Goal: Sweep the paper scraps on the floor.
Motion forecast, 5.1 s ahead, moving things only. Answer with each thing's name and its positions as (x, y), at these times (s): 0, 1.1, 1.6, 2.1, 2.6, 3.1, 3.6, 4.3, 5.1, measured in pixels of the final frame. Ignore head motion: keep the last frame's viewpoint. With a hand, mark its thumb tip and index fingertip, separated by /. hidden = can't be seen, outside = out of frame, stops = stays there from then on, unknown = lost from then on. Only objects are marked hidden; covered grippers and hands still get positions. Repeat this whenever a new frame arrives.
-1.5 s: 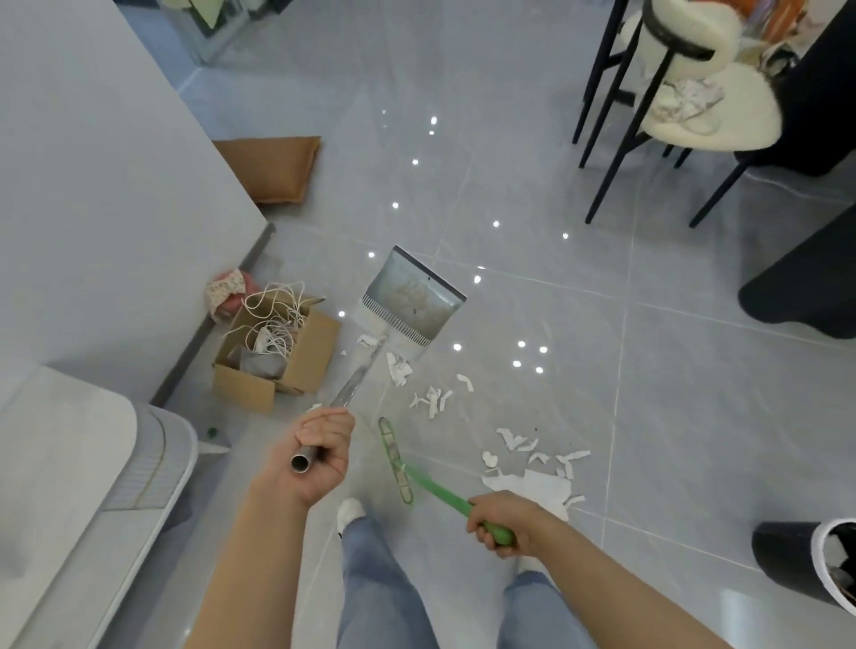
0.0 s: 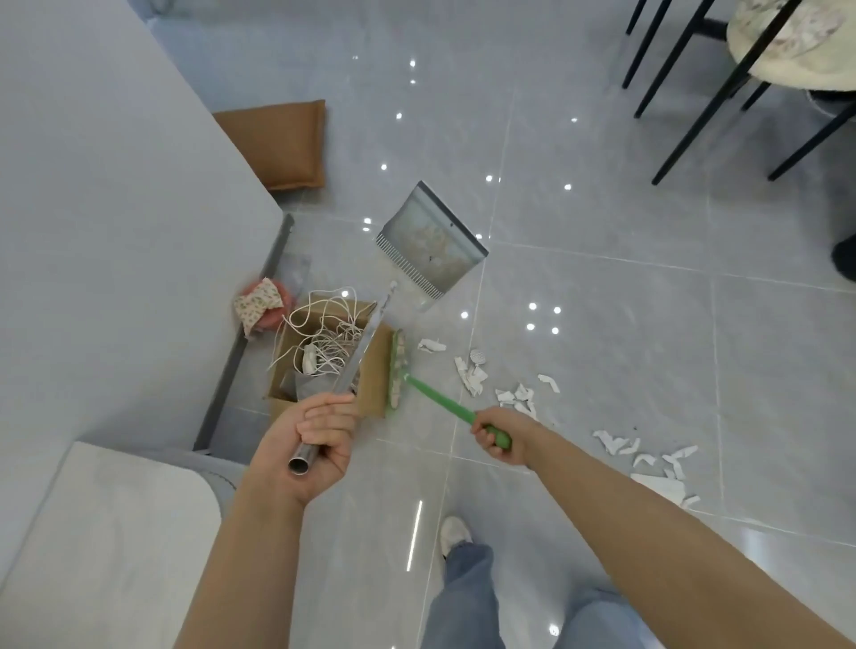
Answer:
grey long-handled dustpan: (425, 249) (489, 307) (460, 387) (473, 442) (501, 524) (470, 554) (435, 528) (418, 569) (408, 568)
green broom: (417, 384) (549, 380) (557, 378) (559, 428) (562, 464) (564, 471) (553, 390) (511, 520) (472, 574)
pile of white paper scraps: (492, 380) (543, 415) (542, 412) (537, 444) (525, 455) (513, 463) (513, 463) (488, 500) (413, 510)
left hand: (356, 397)/(324, 406) (430, 417)/(391, 411) (425, 476)/(393, 467) (434, 505)/(415, 500) (474, 620)/(435, 592) (417, 592)/(401, 585) (371, 584)/(383, 572) (360, 592)/(360, 601) (344, 597)/(366, 570)
right hand: (476, 438)/(472, 429) (634, 464)/(618, 439) (586, 449)/(584, 445) (649, 512)/(623, 491) (629, 564)/(613, 544) (636, 562)/(615, 533) (590, 461)/(585, 449) outside/(579, 615) outside

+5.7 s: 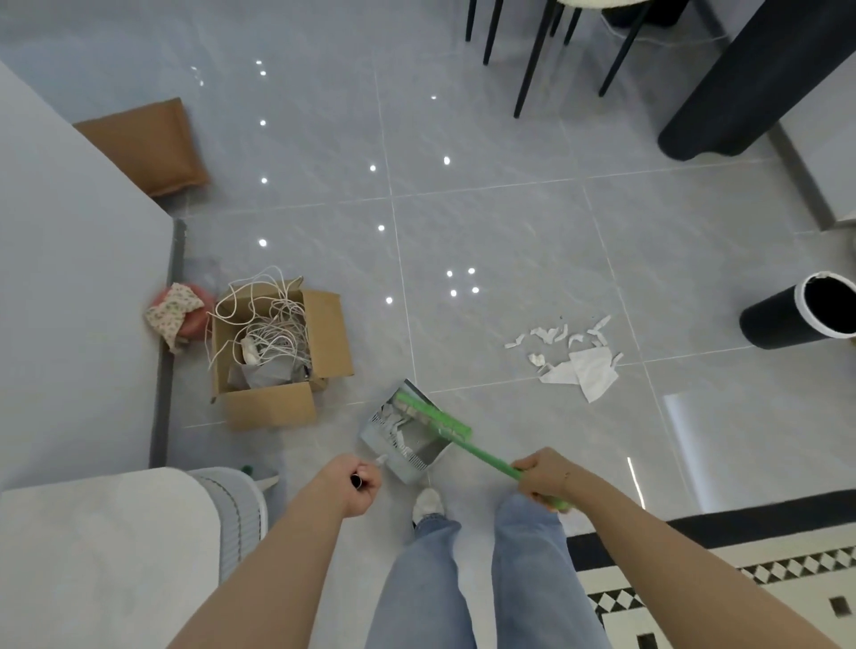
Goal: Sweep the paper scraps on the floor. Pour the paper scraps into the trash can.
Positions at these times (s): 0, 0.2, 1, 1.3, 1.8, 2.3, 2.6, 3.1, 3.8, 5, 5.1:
grey long-handled dustpan: (405, 435) (416, 436) (561, 405) (569, 401) (597, 401) (644, 374) (682, 365) (747, 359) outside outside outside
green broom: (451, 434) (478, 422) (690, 393) (645, 410) (704, 389) (719, 411) (743, 392) (813, 384) outside outside outside
pile of white paper scraps: (397, 431) (399, 424) (510, 401) (513, 399) (532, 398) (567, 368) (595, 355) (640, 344) (821, 304) outside outside
large white paper piece: (591, 371) (591, 371) (599, 370) (542, 388) (544, 393) (568, 378) (601, 366) (645, 356) (801, 316) outside outside
left hand: (358, 480)/(368, 467) (373, 480)/(378, 466) (519, 434)/(520, 422) (519, 432)/(526, 419) (557, 440)/(557, 425) (589, 439)/(594, 424) (604, 421)/(611, 405) (657, 387)/(669, 371) outside outside outside
right hand: (533, 492)/(512, 474) (584, 497)/(553, 468) (729, 472)/(707, 466) (721, 485)/(692, 483) (761, 467)/(733, 458) (778, 490)/(774, 487) (819, 506)/(784, 495) (853, 497)/(824, 467) outside outside outside

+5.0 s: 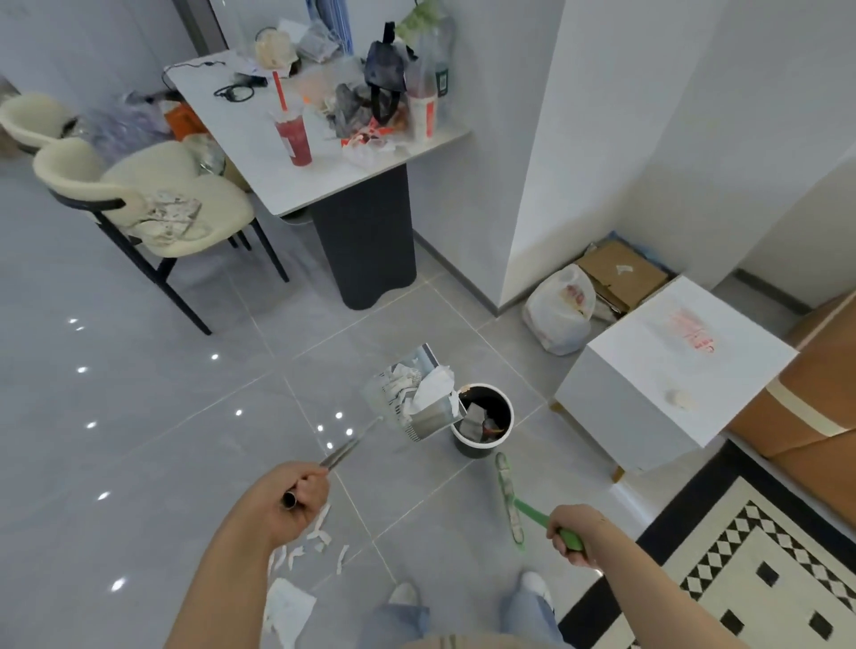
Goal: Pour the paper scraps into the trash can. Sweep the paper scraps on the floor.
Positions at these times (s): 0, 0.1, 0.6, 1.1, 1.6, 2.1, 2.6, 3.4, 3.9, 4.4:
grey long-handled dustpan: (412, 396) (433, 389) (502, 405) (529, 377) (542, 376) (534, 362) (534, 363) (522, 335) (456, 360) (397, 472)
green broom: (518, 504) (535, 498) (598, 447) (603, 436) (608, 439) (603, 433) (613, 445) (607, 427) (589, 431) (488, 501)
pile of white paper scraps: (400, 387) (406, 379) (438, 406) (452, 381) (478, 388) (468, 407) (479, 414) stops
large white paper piece: (433, 388) (440, 381) (482, 423) (479, 412) (493, 414) (494, 417) hidden hidden (494, 407) (494, 407)
left hand: (325, 477)/(312, 471) (341, 480)/(329, 476) (465, 474)/(473, 467) (502, 470)/(517, 456) (519, 488)/(525, 482) (515, 485)/(516, 477) (517, 493)/(514, 486) (506, 480)/(514, 480) (460, 477)/(452, 474) (393, 589)/(377, 587)
right hand: (559, 542)/(559, 547) (573, 533)/(575, 538) (637, 498)/(642, 492) (640, 493)/(646, 488) (640, 497)/(643, 492) (637, 493)/(637, 490) (647, 503)/(647, 499) (656, 483)/(656, 478) (624, 474)/(627, 479) (567, 542)/(556, 544)

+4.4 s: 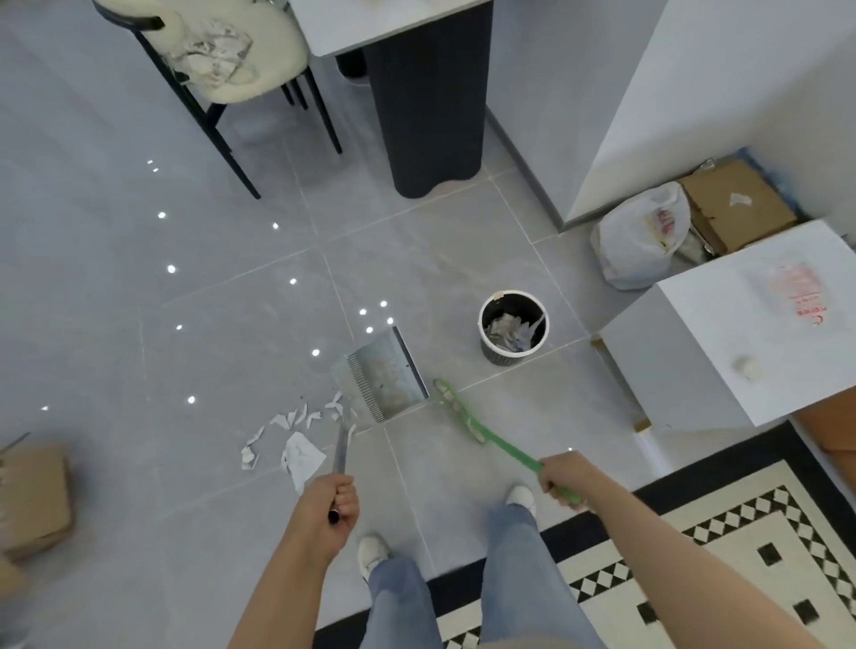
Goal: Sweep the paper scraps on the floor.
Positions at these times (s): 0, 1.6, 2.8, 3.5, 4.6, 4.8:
grey long-handled dustpan: (381, 379) (189, 461) (32, 385) outside outside outside
green broom: (479, 427) (343, 485) (192, 402) (139, 437) (108, 511) (128, 488)
pile of white paper scraps: (294, 419) (294, 419) (215, 422) (200, 448) (202, 506) (215, 509)
left hand: (353, 486)/(333, 483) (159, 578)/(131, 584) (24, 483)/outside outside outside outside
right hand: (550, 488)/(538, 486) (343, 564)/(336, 567) (242, 438)/(239, 444) (174, 498)/(195, 486) (144, 562)/(167, 542) (155, 558)/(181, 529)

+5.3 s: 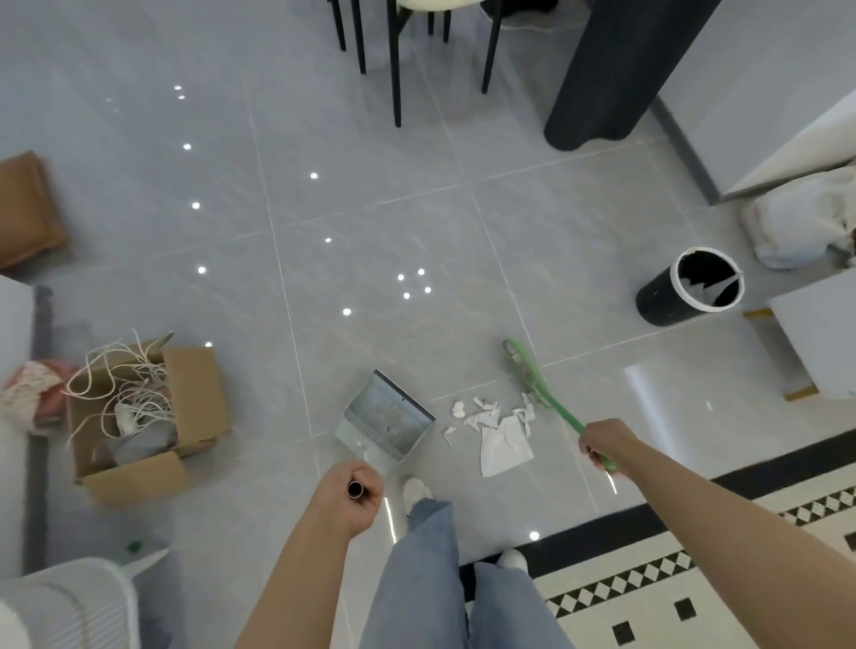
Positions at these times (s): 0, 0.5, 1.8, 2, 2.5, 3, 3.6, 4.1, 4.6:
grey long-handled dustpan: (384, 423) (402, 428) (349, 475) (344, 474) (341, 472) (353, 472) (348, 487) (324, 503) (307, 504)
green broom: (539, 388) (531, 420) (458, 461) (478, 413) (424, 442) (505, 347) (418, 459) (459, 497) (424, 537)
pile of white paper scraps: (487, 412) (488, 421) (415, 427) (408, 426) (388, 442) (397, 442) (382, 469) (341, 512) (324, 510)
large white paper piece: (504, 447) (504, 447) (438, 467) (438, 477) stops
left hand: (371, 477)/(353, 470) (373, 487)/(366, 479) (279, 511)/(279, 501) (285, 509)/(282, 495) (288, 504)/(307, 486) (291, 503)/(287, 492) (289, 505)/(279, 490) (272, 509)/(261, 505) (242, 529)/(233, 513)
right hand: (592, 455)/(588, 456) (577, 499)/(569, 499) (502, 558)/(497, 564) (511, 499)/(506, 495) (480, 536)/(476, 514) (532, 418)/(534, 413) (476, 574)/(473, 552) (512, 640)/(504, 611) (408, 648)/(400, 643)

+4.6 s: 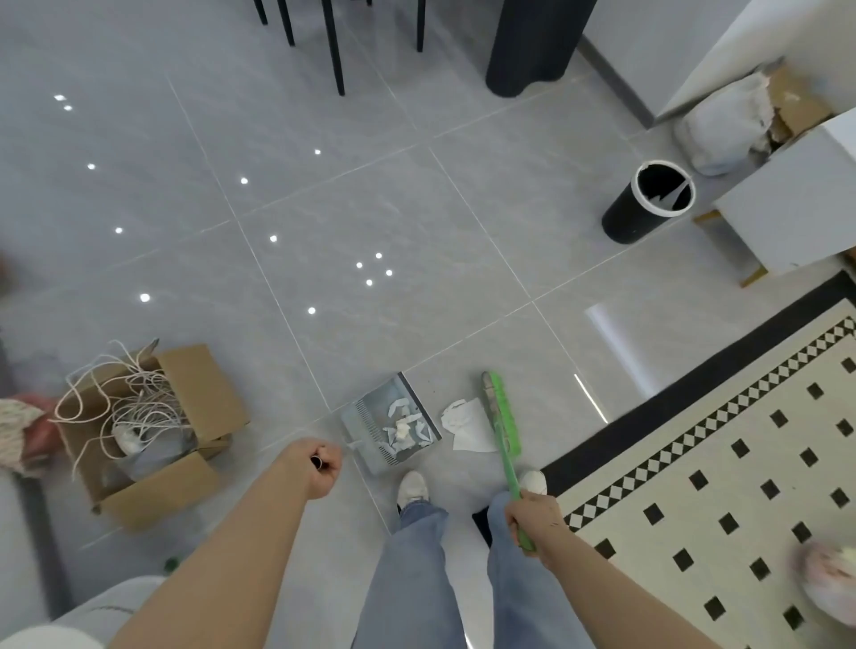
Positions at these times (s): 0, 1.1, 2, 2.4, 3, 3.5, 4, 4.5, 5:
grey long-handled dustpan: (388, 426) (379, 425) (367, 433) (373, 434) (392, 453) (498, 413) (593, 337) (727, 289) outside
green broom: (503, 430) (436, 420) (421, 430) (437, 410) (467, 414) (614, 411) (740, 342) outside outside
pile of white paper scraps: (405, 427) (376, 425) (359, 426) (366, 428) (383, 449) (490, 405) (578, 325) (706, 277) outside
large white paper piece: (468, 426) (400, 431) (388, 430) (391, 429) (400, 437) (468, 383) (502, 322) (560, 291) (650, 249)
left hand: (330, 464)/(321, 446) (338, 458)/(347, 439) (327, 464)/(317, 456) (340, 469)/(331, 461) (371, 474)/(361, 470) (461, 438)/(448, 437) (526, 372)/(540, 377) (685, 322)/(629, 308) outside
right hand: (516, 524)/(509, 519) (535, 479)/(510, 468) (539, 472)/(518, 461) (492, 473)/(485, 474) (525, 493)/(511, 489) (639, 456)/(641, 457) (786, 414)/(778, 413) outside outside

